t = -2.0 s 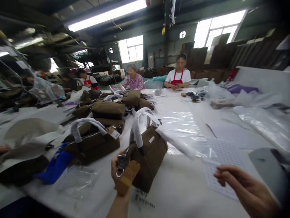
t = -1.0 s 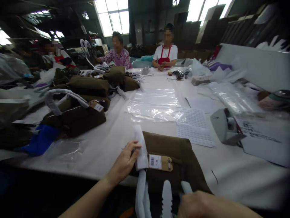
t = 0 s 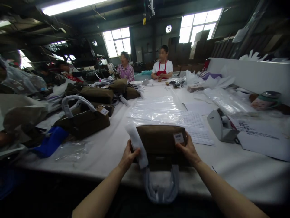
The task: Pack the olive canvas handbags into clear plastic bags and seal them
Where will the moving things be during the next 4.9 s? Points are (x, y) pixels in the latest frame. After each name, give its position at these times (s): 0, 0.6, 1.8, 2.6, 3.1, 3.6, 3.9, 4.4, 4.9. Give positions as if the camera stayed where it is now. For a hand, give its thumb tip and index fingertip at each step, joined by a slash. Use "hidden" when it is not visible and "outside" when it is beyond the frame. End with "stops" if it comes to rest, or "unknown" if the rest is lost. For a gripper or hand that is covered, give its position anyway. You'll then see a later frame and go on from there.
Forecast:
olive canvas handbag: (161, 147) (158, 146) (166, 137) (179, 131) (172, 131) (170, 127) (169, 130) (168, 133) (168, 133)
black thread snips: hidden hidden hidden hidden hidden (259, 147) (202, 130) (193, 127) (190, 126)
left hand: (140, 150)/(135, 141) (147, 135)/(145, 122) (183, 114)/(181, 119) (182, 124)/(184, 125) (183, 123)/(182, 125) (184, 122)/(185, 126) (183, 123)/(181, 126) (183, 124)/(180, 128) (182, 125)/(179, 128)
right hand: (176, 144)/(184, 132) (175, 141)/(184, 132) (175, 141)/(183, 130) (245, 135)/(248, 135) (235, 139)/(240, 141) (254, 147)/(246, 153) (204, 130)/(198, 131) (191, 126)/(187, 128) (189, 125)/(187, 129)

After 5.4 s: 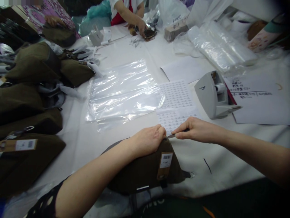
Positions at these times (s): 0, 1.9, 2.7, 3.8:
olive canvas handbag: (144, 168) (132, 198) (125, 189) (117, 188)
left hand: (163, 137)/(162, 140) (107, 199)/(102, 177) (106, 189)/(106, 176) (71, 175)/(80, 163)

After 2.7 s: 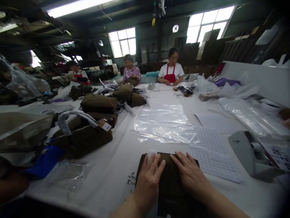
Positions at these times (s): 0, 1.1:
olive canvas handbag: (169, 182) (171, 170)
left hand: (158, 171)/(163, 160) (148, 147)/(152, 143)
right hand: (182, 168)/(171, 156) (187, 149)/(187, 138)

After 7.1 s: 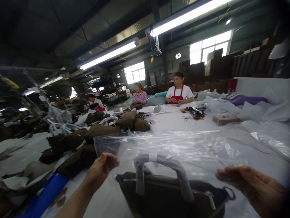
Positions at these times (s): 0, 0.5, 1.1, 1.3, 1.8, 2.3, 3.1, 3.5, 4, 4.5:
olive canvas handbag: (169, 199) (167, 214) (165, 202) stops
clear plastic bag: (169, 173) outside outside stops
small white sticker: hidden hidden hidden hidden hidden hidden hidden hidden outside (165, 198)
left hand: (109, 155)/(109, 158) outside outside outside (240, 209)/(236, 204) outside outside outside outside/(251, 209) outside/(133, 211)

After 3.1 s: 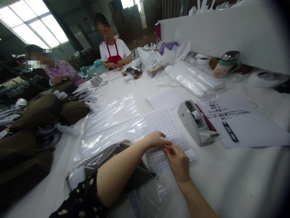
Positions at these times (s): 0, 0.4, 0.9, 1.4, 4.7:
olive canvas handbag: (108, 165) (108, 165) (108, 165) (108, 165) (98, 174)
clear plastic bag: (127, 185) (127, 185) (127, 185) (127, 185) (121, 164)
small white sticker: hidden hidden (170, 150) (68, 197) hidden
left hand: (170, 144)/(165, 139) (165, 144)/(165, 145) (168, 136)/(163, 132) outside outside
right hand: (165, 149)/(167, 150) (164, 149)/(166, 152) (168, 150)/(170, 153) (63, 200)/(80, 193) (152, 180)/(158, 177)

